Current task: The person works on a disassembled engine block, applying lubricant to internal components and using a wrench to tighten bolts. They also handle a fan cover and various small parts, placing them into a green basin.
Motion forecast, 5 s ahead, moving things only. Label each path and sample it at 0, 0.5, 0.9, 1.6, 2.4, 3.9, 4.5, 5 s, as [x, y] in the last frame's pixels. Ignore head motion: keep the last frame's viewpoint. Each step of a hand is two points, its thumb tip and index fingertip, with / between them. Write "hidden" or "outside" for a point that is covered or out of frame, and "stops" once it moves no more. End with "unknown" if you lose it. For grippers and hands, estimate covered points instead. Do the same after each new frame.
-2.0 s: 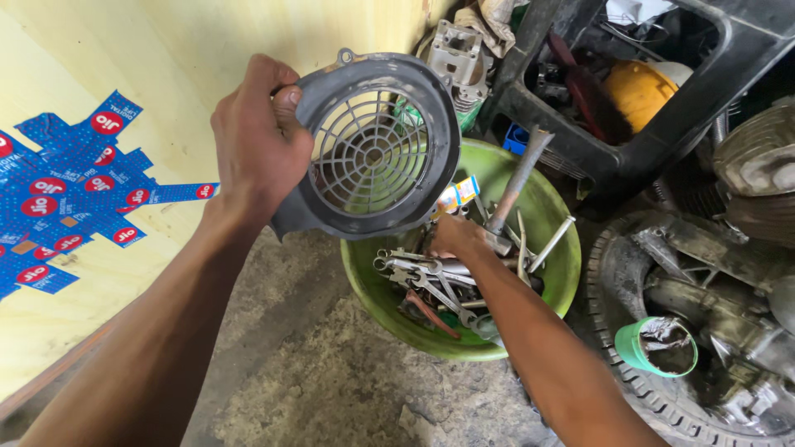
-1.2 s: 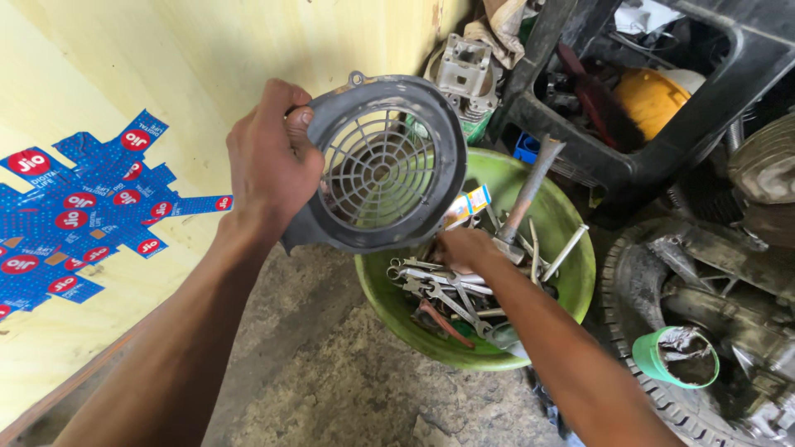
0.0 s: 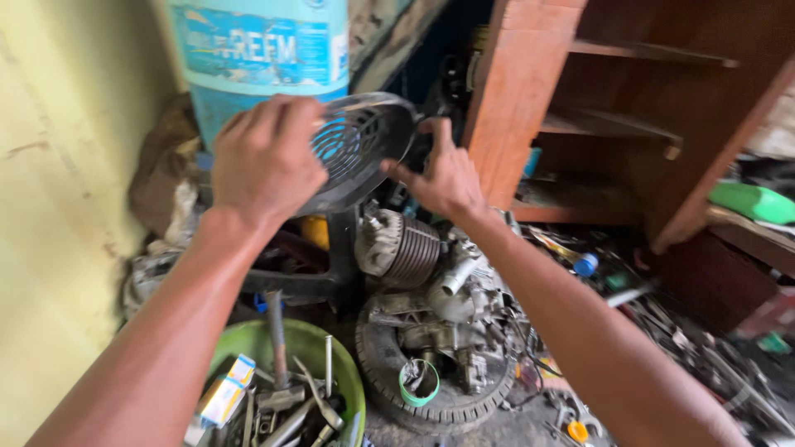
black plastic fan cover with round grille: [350, 149] [510, 127] [516, 175] [487, 204] [488, 210] [490, 204] hidden hidden
left hand: [310, 120]/[315, 115] [476, 121]/[466, 86] [479, 146]/[490, 134] [467, 193]/[473, 182] [469, 194]/[465, 195] [461, 197]/[460, 194] stops
right hand: [384, 162]/[429, 123] [547, 130]/[561, 135] [532, 198]/[537, 198] [512, 203]/[501, 210] [510, 211]/[505, 219] [487, 174]/[481, 194] [477, 190]/[480, 205] [473, 191]/[479, 207]

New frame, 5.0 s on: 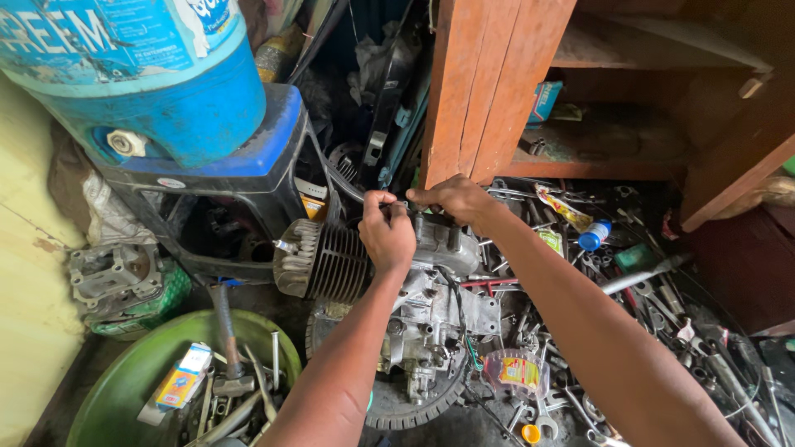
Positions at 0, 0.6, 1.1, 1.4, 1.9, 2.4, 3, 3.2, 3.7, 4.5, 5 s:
right hand: [410, 195]/[422, 211] [410, 198]/[416, 197] [416, 192]/[424, 200] [414, 193]/[424, 199] [413, 194]/[421, 196] [412, 195]/[423, 197] [411, 195]/[423, 199] [417, 193]/[417, 196] [416, 194]/[421, 197] [414, 195]/[420, 195] [417, 193]/[416, 190]

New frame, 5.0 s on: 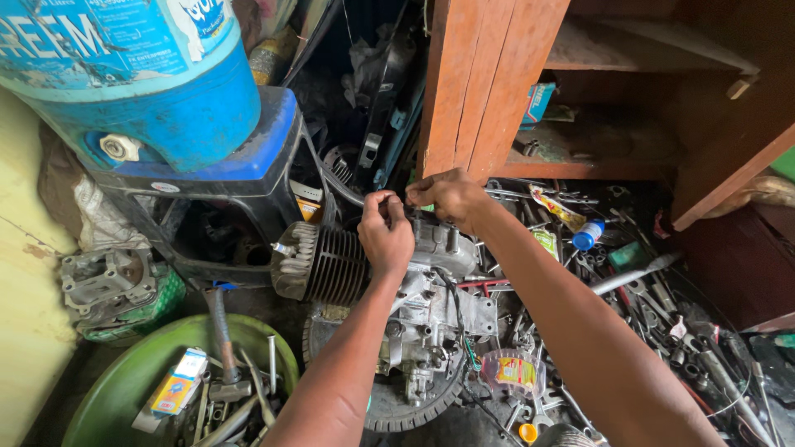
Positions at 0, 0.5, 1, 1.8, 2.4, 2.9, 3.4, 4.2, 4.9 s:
left hand: [394, 197]/[394, 197] [395, 198]/[395, 199] [395, 198]/[395, 199] [395, 199]/[394, 200] [393, 199]/[393, 201] [393, 199]/[395, 200] [395, 198]/[393, 202] [398, 197]/[400, 212] [397, 202]/[402, 216]
right hand: [412, 196]/[412, 193] [414, 199]/[416, 197] [410, 198]/[415, 197] [410, 202]/[417, 197] [411, 200]/[415, 195] [413, 198]/[413, 196] [410, 201]/[422, 202] stops

